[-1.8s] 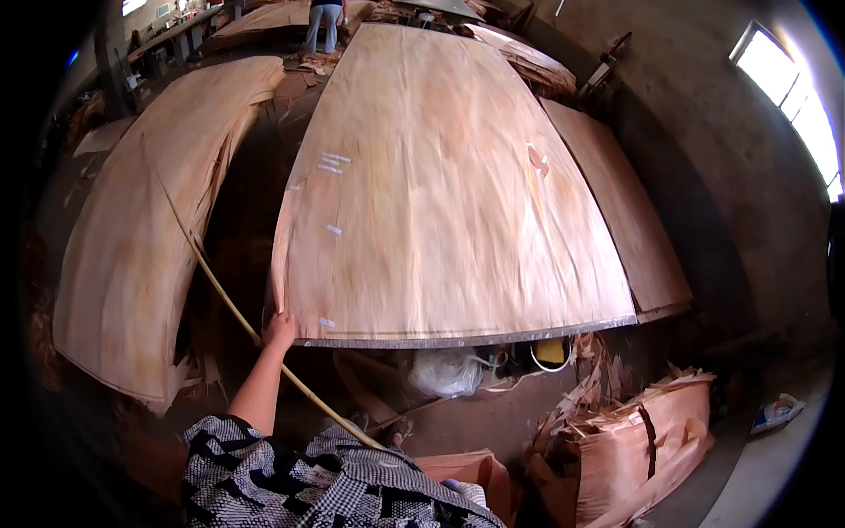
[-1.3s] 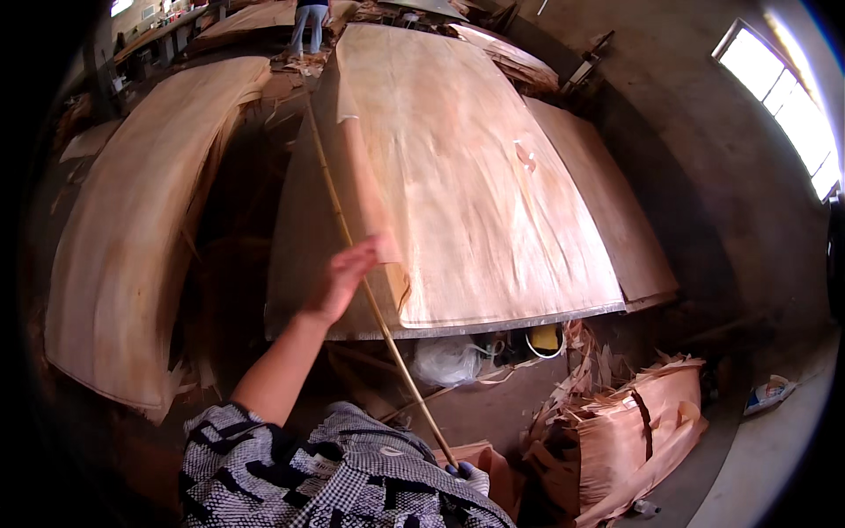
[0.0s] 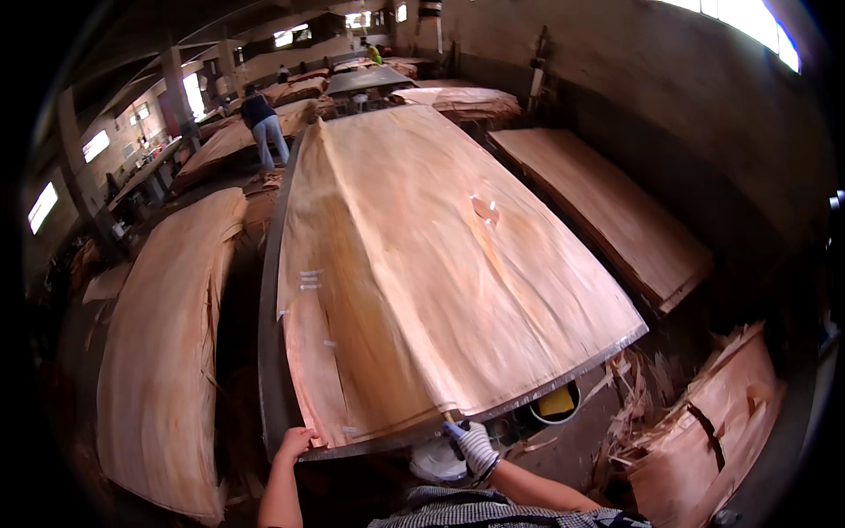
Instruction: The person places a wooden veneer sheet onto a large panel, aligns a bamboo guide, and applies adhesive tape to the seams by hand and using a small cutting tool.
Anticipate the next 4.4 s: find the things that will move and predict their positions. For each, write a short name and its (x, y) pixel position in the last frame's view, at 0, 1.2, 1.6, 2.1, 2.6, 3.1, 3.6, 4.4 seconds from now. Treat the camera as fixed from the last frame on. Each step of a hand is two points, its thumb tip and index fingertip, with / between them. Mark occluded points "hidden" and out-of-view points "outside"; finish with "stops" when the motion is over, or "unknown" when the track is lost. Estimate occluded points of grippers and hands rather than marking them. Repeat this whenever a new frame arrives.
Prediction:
veneer sheet with patch and tape strips: (416, 264) (589, 230) (615, 214) (636, 208) (644, 203) (634, 213) (625, 225) (620, 229)
small dark cutting tool: hidden (697, 280) (713, 254) (719, 236) (726, 227) (706, 237) (699, 258) (695, 261)
left hand: (313, 432)/(318, 438) (603, 316)/(602, 323) (636, 294)/(633, 300) (649, 278)/(649, 283) (646, 309)/(645, 314) (661, 298)/(654, 303) (651, 311)/(644, 322) (636, 313)/(630, 316)
right hand: (446, 423)/(447, 435) (690, 279)/(688, 281) (707, 256)/(705, 257) (714, 236)/(713, 239) (720, 227)/(720, 230) (702, 238)/(702, 239) (695, 259)/(696, 259) (691, 261)/(693, 262)

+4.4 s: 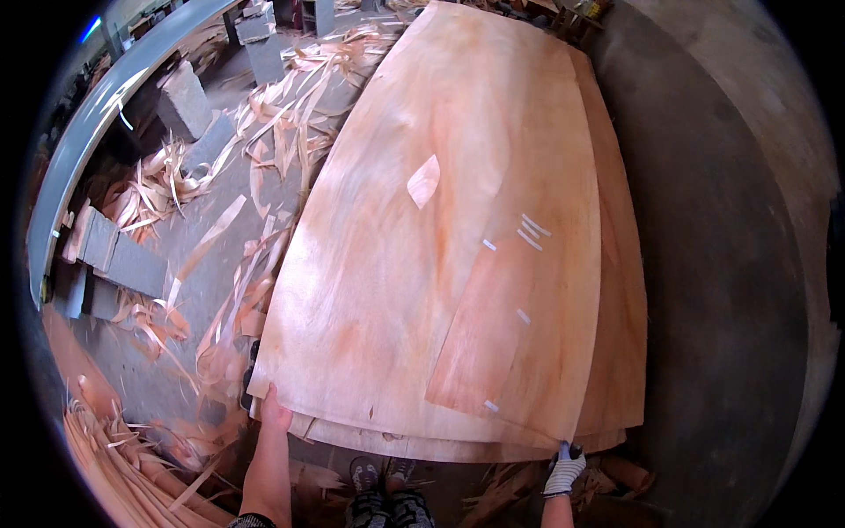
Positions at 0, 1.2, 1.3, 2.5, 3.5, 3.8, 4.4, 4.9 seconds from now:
long bamboo stick: hidden hidden hidden (494, 450) (601, 334) (642, 300) (626, 254) (179, 46)
veneer sheet with patch and tape strips: (456, 218) (435, 341) (437, 342) (473, 274) (538, 266) (490, 207) stops
small dark cutting tool: (573, 451) (565, 451) (566, 453) hidden hidden hidden hidden (266, 483)
left hand: (270, 382)/(276, 376) (267, 394)/(271, 402) (267, 394)/(271, 402) (403, 451)/(405, 434) (420, 466)/(415, 454) (419, 516)/(409, 512) outside (192, 501)/(197, 491)
right hand: (565, 441)/(567, 446) (559, 448)/(565, 438) (560, 449)/(566, 439) (477, 498)/(485, 492) (587, 490)/(589, 493) (616, 495)/(617, 498) (592, 477)/(596, 485) (214, 370)/(228, 394)

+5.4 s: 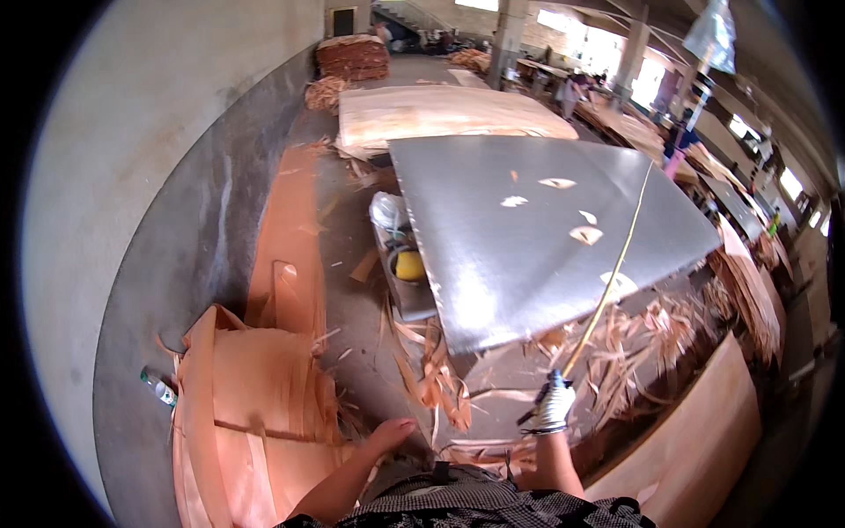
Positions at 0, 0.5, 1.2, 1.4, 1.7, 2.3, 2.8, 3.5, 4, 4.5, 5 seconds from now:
long bamboo stick: (617, 271) (475, 189) (393, 116) (371, 96) (368, 95) (374, 83) (373, 97) (380, 106) (387, 97) stops
cracked veneer sheet: (449, 112) (449, 112) (449, 112) (449, 112) (449, 112) (449, 112) (449, 112) (394, 134) (393, 124) stops
small dark cutting tool: (528, 414) (425, 266) (351, 156) (341, 140) (357, 135) (345, 119) (344, 130) (333, 162) (338, 141) (345, 120) (342, 110)
left hand: (415, 427)/(416, 424) (359, 266)/(359, 276) (290, 165)/(288, 176) (290, 151)/(289, 160) (303, 132)/(300, 139) (313, 112)/(311, 118) (328, 119)/(326, 121) (326, 121)/(328, 125) (340, 121)/(341, 125) (353, 120)/(350, 121) (355, 112)/(355, 115)
right hand: (557, 372)/(553, 381) (406, 267)/(407, 264) (353, 145)/(354, 148) (344, 132)/(344, 134) (361, 130)/(362, 131) (353, 111)/(353, 114) (347, 128)/(348, 131) (346, 165)/(344, 167) (347, 144)/(346, 145) (350, 119)/(349, 121) (330, 141)/(330, 142)

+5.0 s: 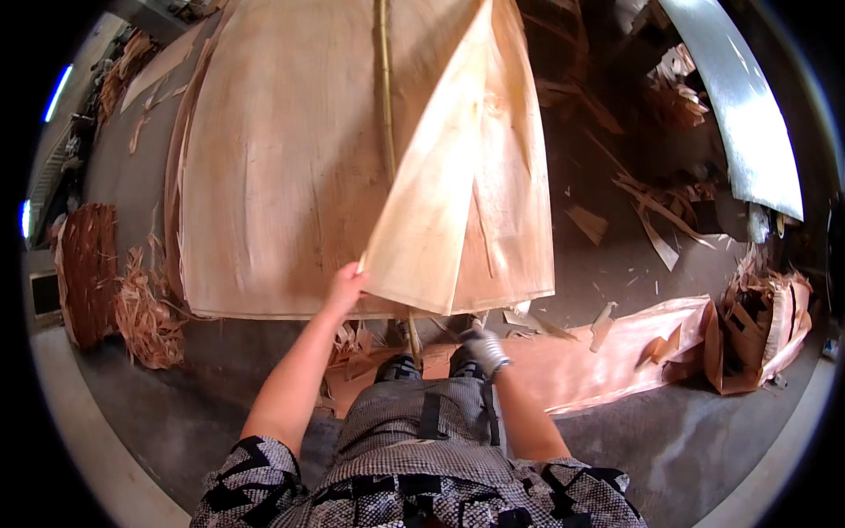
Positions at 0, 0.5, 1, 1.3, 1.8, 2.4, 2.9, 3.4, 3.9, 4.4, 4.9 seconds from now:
long bamboo stick: (387, 125) (402, 306) hidden hidden hidden hidden hidden hidden hidden hidden hidden
cracked veneer sheet: (383, 152) (376, 145) (332, 138) (338, 121) (349, 104) (527, 84) (643, 62) (697, 53) (681, 44) (672, 60) (681, 69)
small dark cutting tool: (470, 333) (440, 356) (402, 384) (449, 383) (544, 392) (703, 364) (780, 290) (807, 239) (800, 205) (787, 224) (791, 227)
left hand: (356, 280)/(360, 278) (290, 310)/(296, 306) (289, 317)/(325, 316) (245, 300)/(258, 294) (335, 330)/(346, 327) (482, 298)/(492, 302) (622, 216)/(626, 222) (713, 175)/(713, 178) (715, 156)/(715, 160) (724, 199)/(722, 201) (708, 226)/(706, 224)
right hand: (457, 343)/(453, 341) (422, 345)/(419, 334) (385, 328)/(392, 331) (443, 322)/(454, 326) (552, 342)/(558, 346) (715, 325)/(713, 329) (786, 257)/(785, 261) (809, 216)/(809, 219) (799, 184)/(800, 188) (786, 204)/(787, 207) (788, 212)/(790, 214)

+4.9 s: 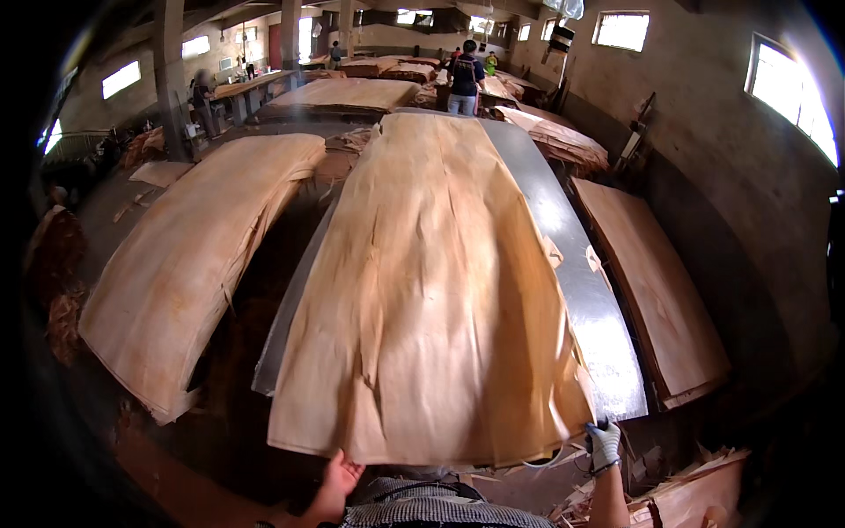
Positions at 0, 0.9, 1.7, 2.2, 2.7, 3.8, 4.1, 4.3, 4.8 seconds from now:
cracked veneer sheet: (429, 277) (414, 263) (410, 266) (407, 255) (407, 265) (425, 269) (442, 271) (456, 273) (477, 276)
small dark cutting tool: (590, 446) (564, 411) (574, 393) (571, 370) (572, 389) hidden hidden hidden hidden
left hand: (330, 447)/(340, 446) (285, 383)/(289, 382) (277, 383)/(283, 385) (273, 369)/(279, 372) (267, 380)/(273, 381) (363, 407)/(371, 411) (357, 408)/(361, 411) (345, 408)/(349, 410) (341, 409)/(342, 405)
right hand: (583, 424)/(588, 427) (560, 396)/(565, 400) (571, 381)/(574, 386) (567, 355)/(570, 360) (563, 372)/(567, 377) (530, 444)/(532, 446) (583, 422)/(585, 430) (604, 415)/(602, 424) (607, 407)/(610, 408)

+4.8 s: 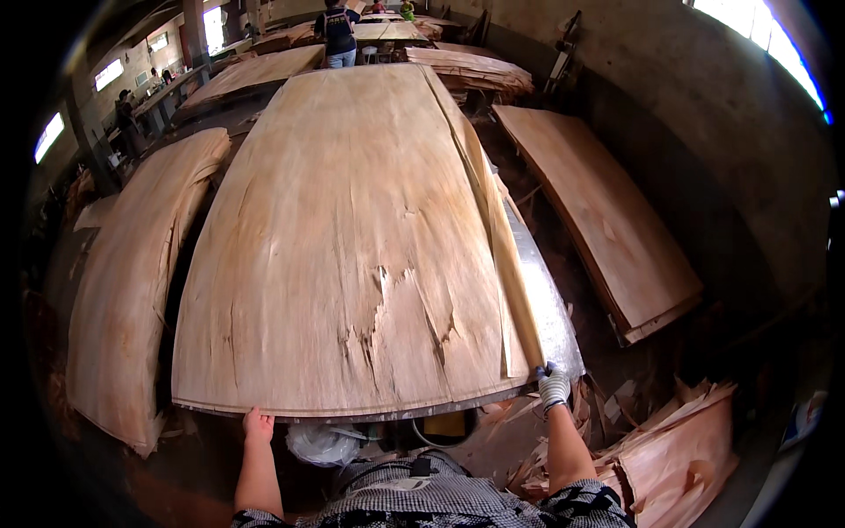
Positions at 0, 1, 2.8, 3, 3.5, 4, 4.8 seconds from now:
long bamboo stick: hidden (530, 278) (339, 259) (320, 247) (289, 216) stops
cracked veneer sheet: (357, 238) (350, 262) (318, 281) stops
small dark cutting tool: hidden hidden (391, 454) (366, 431) hidden hidden (453, 467)
strip of white tape: hidden hidden hidden hidden hidden (386, 476) (435, 454)
left hand: (253, 404)/(256, 400) (268, 405)/(278, 412) (313, 420)/(293, 397) (282, 420)/(263, 397) (305, 471)/(305, 455) (359, 482)/(357, 484) (428, 464)/(433, 458)
right hand: (539, 368)/(545, 367) (579, 413)/(586, 415) (380, 425)/(384, 430) (330, 381)/(333, 382) (361, 438)/(357, 421) (431, 473)/(426, 470) (439, 440)/(439, 441)

